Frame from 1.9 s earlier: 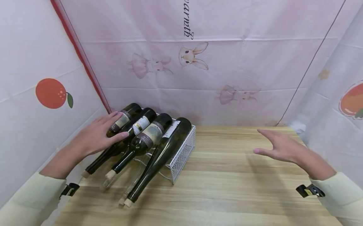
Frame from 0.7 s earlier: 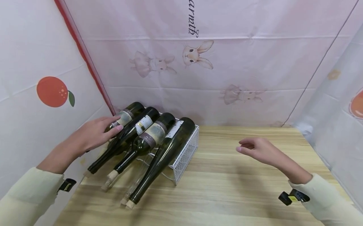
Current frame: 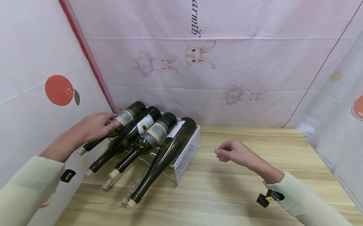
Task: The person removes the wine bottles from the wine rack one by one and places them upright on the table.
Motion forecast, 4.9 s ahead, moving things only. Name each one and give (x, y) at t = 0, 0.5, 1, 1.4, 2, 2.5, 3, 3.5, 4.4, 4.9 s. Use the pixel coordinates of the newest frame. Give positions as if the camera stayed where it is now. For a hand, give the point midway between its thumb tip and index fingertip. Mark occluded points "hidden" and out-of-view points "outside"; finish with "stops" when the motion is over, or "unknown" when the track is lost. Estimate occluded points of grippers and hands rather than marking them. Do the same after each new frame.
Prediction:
left hand: (117, 120) (113, 117) (109, 117) (106, 118) (105, 122) (107, 123) stops
right hand: (213, 153) (203, 154) (196, 153) (190, 153) (184, 155) (181, 157) (179, 155) (181, 155) (182, 153) (187, 151)

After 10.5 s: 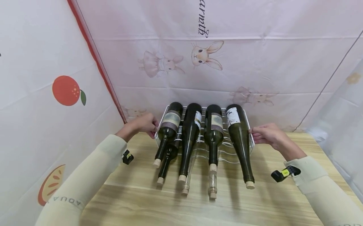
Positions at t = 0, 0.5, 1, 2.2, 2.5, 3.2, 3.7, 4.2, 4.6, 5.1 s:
right hand: (246, 132) (246, 132) (247, 132) (246, 134) (247, 134) (248, 137) (244, 141) (239, 142) (235, 138) (234, 138)

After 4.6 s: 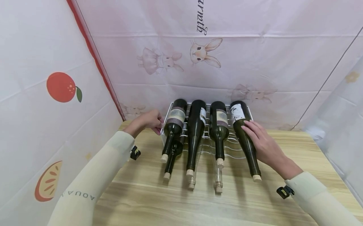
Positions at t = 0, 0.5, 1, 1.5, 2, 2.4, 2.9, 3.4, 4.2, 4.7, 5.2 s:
tall dark green bottle with torn white label: (245, 132) (245, 132) (245, 132) (247, 132) (246, 131) (248, 128) (250, 127) (252, 123) (253, 119) (254, 117) (252, 116)
left hand: (161, 127) (161, 127) (161, 127) (162, 127) (162, 128) (162, 127) (162, 128) (161, 127) (165, 117) (169, 111) (177, 107)
right hand: (241, 134) (241, 134) (242, 135) (243, 135) (243, 134) (244, 131) (247, 127) (246, 122) (247, 116) (245, 114) (242, 111)

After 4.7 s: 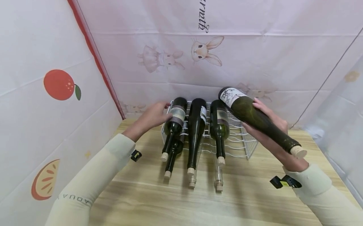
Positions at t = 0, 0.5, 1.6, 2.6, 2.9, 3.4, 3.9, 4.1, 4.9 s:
tall dark green bottle with torn white label: (255, 116) (254, 115) (247, 114) (239, 116) (237, 117) (233, 117) (231, 117) (229, 117) (219, 115)
left hand: (170, 109) (178, 105) (192, 108) (205, 113) (206, 115) (208, 116) (207, 117) (206, 117) (197, 116)
right hand: (246, 112) (244, 110) (235, 112) (228, 115) (226, 116) (224, 117) (222, 116) (221, 115) (216, 119)

